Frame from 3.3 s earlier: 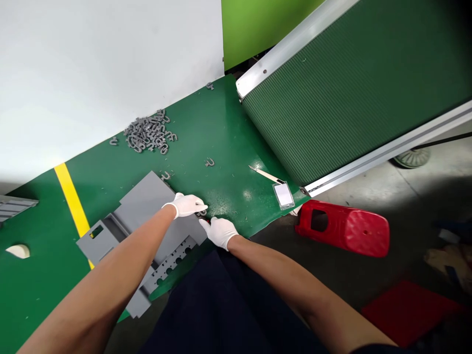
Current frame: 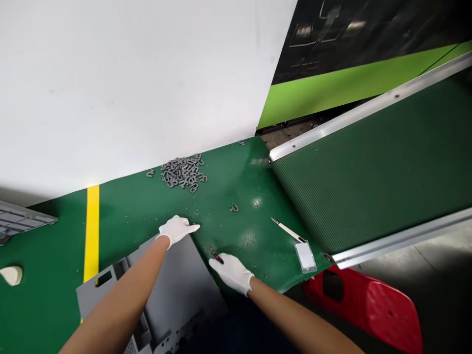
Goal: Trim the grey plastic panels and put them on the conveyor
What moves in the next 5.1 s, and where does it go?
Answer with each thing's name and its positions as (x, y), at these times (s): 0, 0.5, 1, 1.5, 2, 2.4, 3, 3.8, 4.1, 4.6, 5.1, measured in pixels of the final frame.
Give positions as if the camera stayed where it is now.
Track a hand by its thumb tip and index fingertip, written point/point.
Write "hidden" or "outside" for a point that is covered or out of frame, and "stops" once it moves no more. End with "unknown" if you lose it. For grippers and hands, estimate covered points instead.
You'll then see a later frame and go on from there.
grey plastic panel: (151, 300) (157, 293) (157, 288) (155, 292) (154, 302) (155, 306) (160, 301) (164, 290) stops
red and black side cutters: (217, 257) (196, 240) (195, 237) (195, 236) (197, 237) (196, 236) (203, 244) (198, 242) (197, 240) (198, 239) (197, 235)
left hand: (200, 225)/(189, 233) (195, 214)/(192, 225) (191, 211)/(192, 223) (190, 212)/(190, 223) (200, 224)/(196, 229) stops
right hand: (212, 261)/(217, 271) (193, 243)/(200, 252) (189, 237)/(197, 247) (190, 235)/(197, 246) (191, 236)/(199, 246) (191, 235)/(200, 245) (199, 249)/(204, 257) (193, 245)/(201, 250) (192, 242)/(201, 250) (193, 241)/(202, 249) (189, 236)/(201, 248)

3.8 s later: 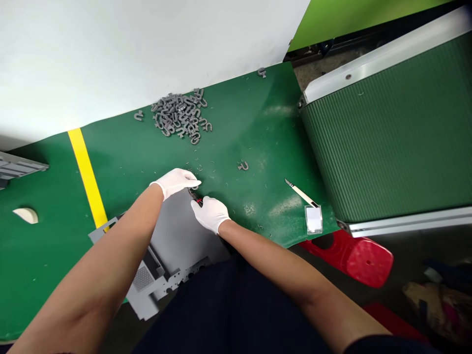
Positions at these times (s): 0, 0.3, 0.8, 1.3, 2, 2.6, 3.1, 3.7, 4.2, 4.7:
grey plastic panel: (162, 248) (162, 248) (160, 247) (160, 247) (160, 247) (160, 255) (105, 346) (159, 336) (167, 336) (157, 332)
red and black side cutters: (198, 200) (197, 197) (198, 196) (197, 193) (200, 191) (247, 200) (261, 222) stops
cream-handled trimming knife: (302, 194) (302, 194) (302, 194) (302, 194) (302, 194) (302, 194) (290, 191) (301, 204) (208, 253) (81, 206)
grey U-shaped plastic offcut: (195, 187) (195, 187) (195, 187) (195, 186) (198, 183) (152, 145) (152, 145) hidden hidden hidden
left hand: (202, 185)/(197, 187) (202, 185)/(197, 187) (202, 184)/(198, 187) (202, 184)/(198, 186) (203, 181)/(198, 184) (183, 173)/(176, 181) outside outside/(51, 182) (22, 166)/(98, 163) outside/(108, 165)
right hand: (193, 202)/(202, 207) (192, 199)/(202, 206) (193, 198)/(203, 205) (188, 194)/(202, 204) (193, 193)/(205, 202) (243, 201)/(248, 206) (286, 196)/(290, 187) (292, 192)/(286, 194) (193, 224)/(217, 216) (80, 176)/(179, 184)

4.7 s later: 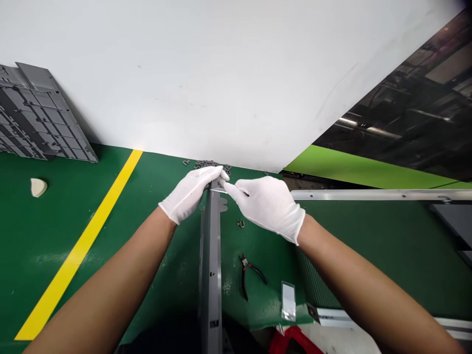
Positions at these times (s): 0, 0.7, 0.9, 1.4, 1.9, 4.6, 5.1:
grey plastic panel: (211, 270) (215, 276) (215, 276) (216, 275) (216, 276) (226, 284) (226, 286)
cream-handled trimming knife: (237, 192) (240, 195) (240, 195) (241, 200) (239, 206) hidden hidden
left hand: (224, 168)/(229, 185) (227, 169)/(233, 186) (229, 170)/(233, 186) (228, 170)/(232, 187) (229, 170)/(234, 186) (240, 192)/(238, 187) (240, 192)/(238, 187)
right hand: (226, 184)/(245, 202) (229, 188)/(248, 202) (231, 189)/(248, 203) (230, 193)/(248, 206) (228, 200)/(249, 212) unknown

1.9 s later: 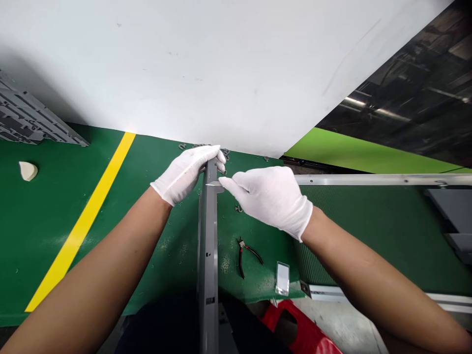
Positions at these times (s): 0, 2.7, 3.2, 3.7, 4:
grey plastic panel: (209, 256) (219, 263) (219, 265) (217, 262) (224, 246)
cream-handled trimming knife: (233, 185) hidden hidden (284, 304) (303, 304)
left hand: (223, 146)/(228, 165) (235, 172)/(233, 166) (235, 172)/(233, 167) (233, 170)/(231, 150) (232, 297)/(257, 263)

